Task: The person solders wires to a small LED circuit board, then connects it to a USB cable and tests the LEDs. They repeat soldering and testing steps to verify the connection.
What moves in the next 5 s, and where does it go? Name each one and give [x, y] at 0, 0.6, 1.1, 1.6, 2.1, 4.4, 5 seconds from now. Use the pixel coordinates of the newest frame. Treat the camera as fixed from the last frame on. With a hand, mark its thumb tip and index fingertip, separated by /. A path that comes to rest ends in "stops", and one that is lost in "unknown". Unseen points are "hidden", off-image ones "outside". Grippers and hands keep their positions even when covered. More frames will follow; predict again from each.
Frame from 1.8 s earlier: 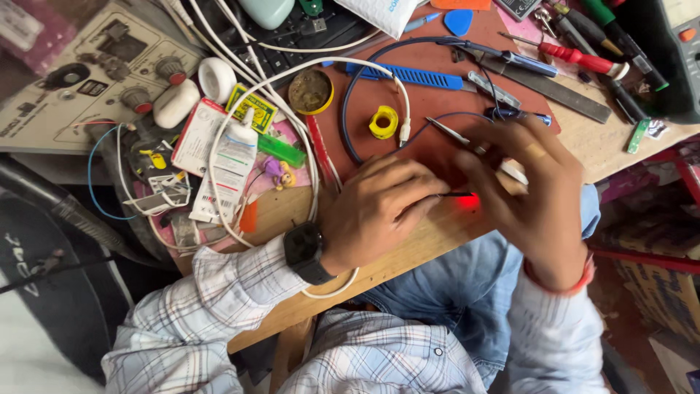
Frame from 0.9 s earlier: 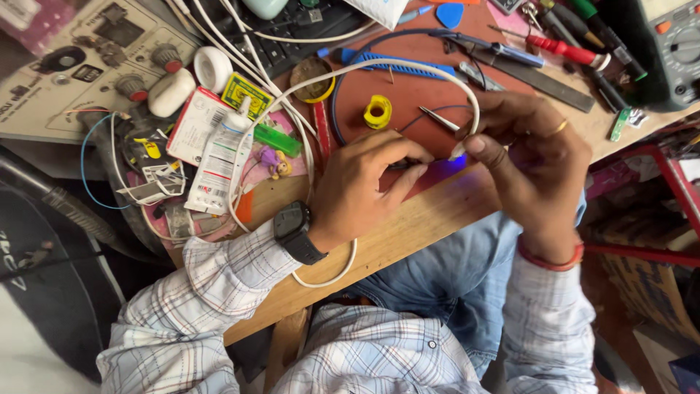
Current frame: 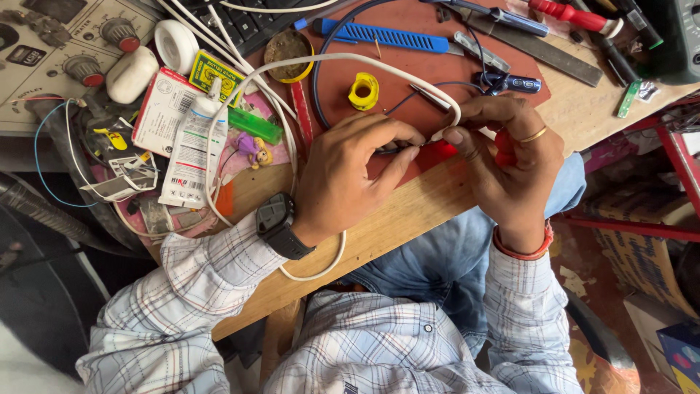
white USB cable: [323, 57] [315, 53] [313, 56] [311, 48] [314, 45] [305, 49] [315, 49]
right hand: [449, 130]/[468, 120] [444, 134]/[460, 116] [446, 139]/[461, 121] [491, 110]/[493, 100] [458, 130]/[466, 123] unknown

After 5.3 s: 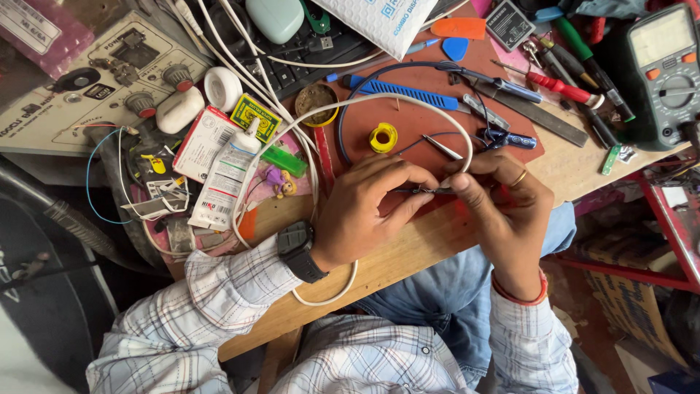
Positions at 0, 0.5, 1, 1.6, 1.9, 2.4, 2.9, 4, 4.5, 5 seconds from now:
small LED circuit board: [440, 190] [443, 195] [447, 200] [450, 208] [445, 210] [447, 212] [446, 213] [445, 211] [441, 196] [447, 202]
white USB cable: [345, 102] [350, 108] [347, 112] [351, 118] [348, 117] [349, 117] [347, 117] [348, 117] [345, 116] [343, 121]
silver tweezers: [446, 151] [446, 151] [446, 151] [446, 151] [446, 151] [446, 151] [446, 151] [446, 151] [444, 172] [442, 172]
left hand: [427, 197]/[428, 184] [429, 200]/[432, 186] [430, 203]/[432, 182] [437, 218]/[441, 178] [438, 223]/[441, 196] [436, 220]/[438, 200] [438, 222]/[436, 202] [435, 218]/[432, 202] [419, 205]/[427, 181] [403, 208]/[409, 184]
right hand: [456, 179]/[457, 174] [462, 180]/[460, 174] [462, 178]/[463, 176] [473, 185]/[469, 186] [467, 190]/[467, 186] [463, 191]/[465, 188] [461, 186]/[465, 171] [458, 189]/[464, 173] [458, 177]/[466, 162] [468, 172]/[487, 153]

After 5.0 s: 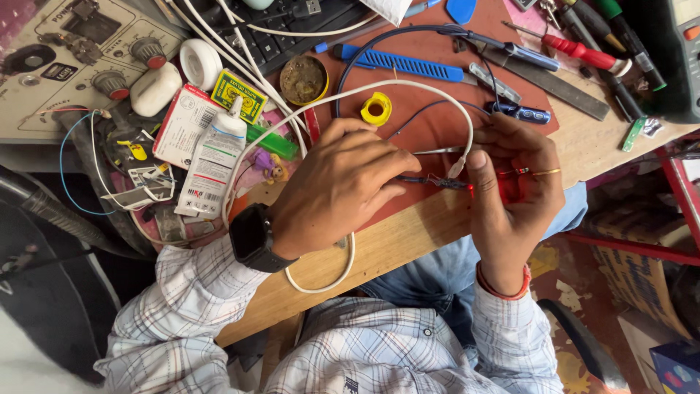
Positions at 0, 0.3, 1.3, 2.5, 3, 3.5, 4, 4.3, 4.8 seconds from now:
small LED circuit board: [452, 184] [451, 188] [451, 194] stops
orange and yellow soldering iron: hidden hidden hidden hidden hidden [608, 136] [464, 55] [438, 49] [617, 88]
dark blue neckband earphones: [357, 54] [355, 56] [345, 71] [337, 88] [339, 84] [347, 63] [344, 70] [347, 68] [351, 60]
silver tweezers: [446, 151] [471, 148] stops
left hand: [405, 191]/[411, 165] [409, 188]/[407, 178] [411, 197]/[410, 180] [434, 200]/[423, 184] [433, 199]/[418, 185] [436, 203]/[421, 187] [440, 203]/[432, 174] [438, 203]/[436, 173] [438, 203]/[430, 179]
right hand: [475, 150]/[497, 129] [475, 150]/[498, 134] [490, 202]/[517, 200] unknown

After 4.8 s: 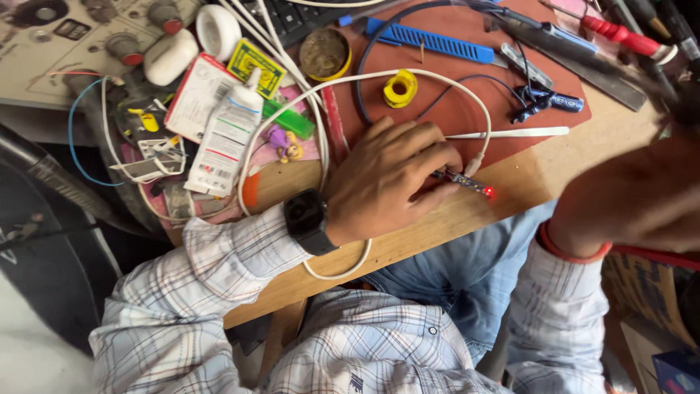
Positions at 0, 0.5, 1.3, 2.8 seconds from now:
orange and yellow soldering iron: [651, 79] [623, 228] [603, 261] [596, 256]
dark blue neckband earphones: [374, 36] [370, 42] [356, 70] [356, 70]
right hand: outside/[676, 145] [634, 213]/[699, 259] [632, 243]/[683, 332] [626, 306]/[687, 296]

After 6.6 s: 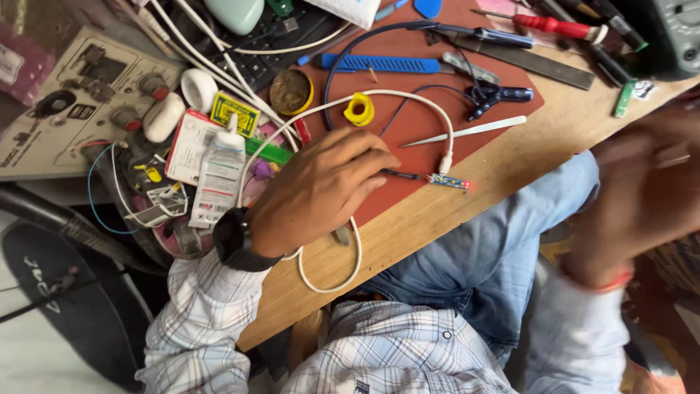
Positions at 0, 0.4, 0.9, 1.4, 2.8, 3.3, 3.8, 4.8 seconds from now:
small LED circuit board: [448, 182] [452, 184] [457, 187] [458, 185] [459, 191] [458, 190] [457, 190] [442, 195]
dark blue neckband earphones: [345, 50] [342, 53] [338, 59] [338, 61] [345, 66] [342, 72] [339, 75] [336, 79]
left hand: [371, 185]/[387, 167] [397, 181]/[401, 168] [392, 184]/[400, 166] [394, 180]/[397, 167] [415, 196]/[422, 181] [411, 195]/[413, 181] [399, 199]/[413, 180] [409, 202]/[411, 186]

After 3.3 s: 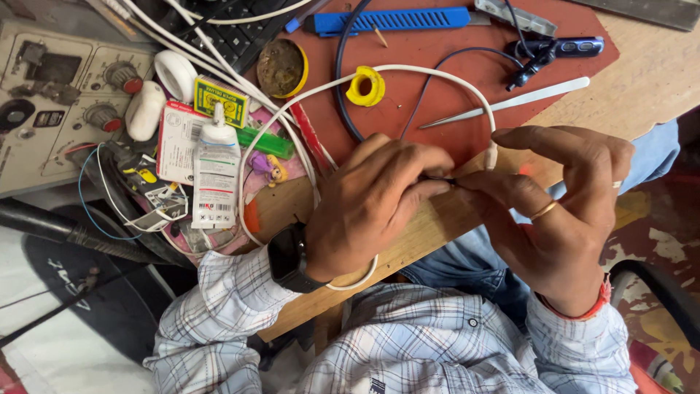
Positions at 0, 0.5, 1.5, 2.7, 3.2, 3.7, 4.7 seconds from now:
small LED circuit board: [497, 176] [495, 176] [477, 183] hidden hidden hidden hidden
left hand: [437, 183]/[440, 168] [422, 187]/[439, 166] [435, 190]/[437, 172] [428, 188]/[434, 165] [421, 193]/[438, 158] [419, 186]/[432, 157] [433, 191]/[439, 163]
right hand: [470, 189]/[477, 170] [477, 192]/[500, 167] [465, 175]/[465, 152] [439, 183]/[466, 167] [447, 184]/[466, 175] [443, 185]/[461, 170] [443, 178]/[467, 164]

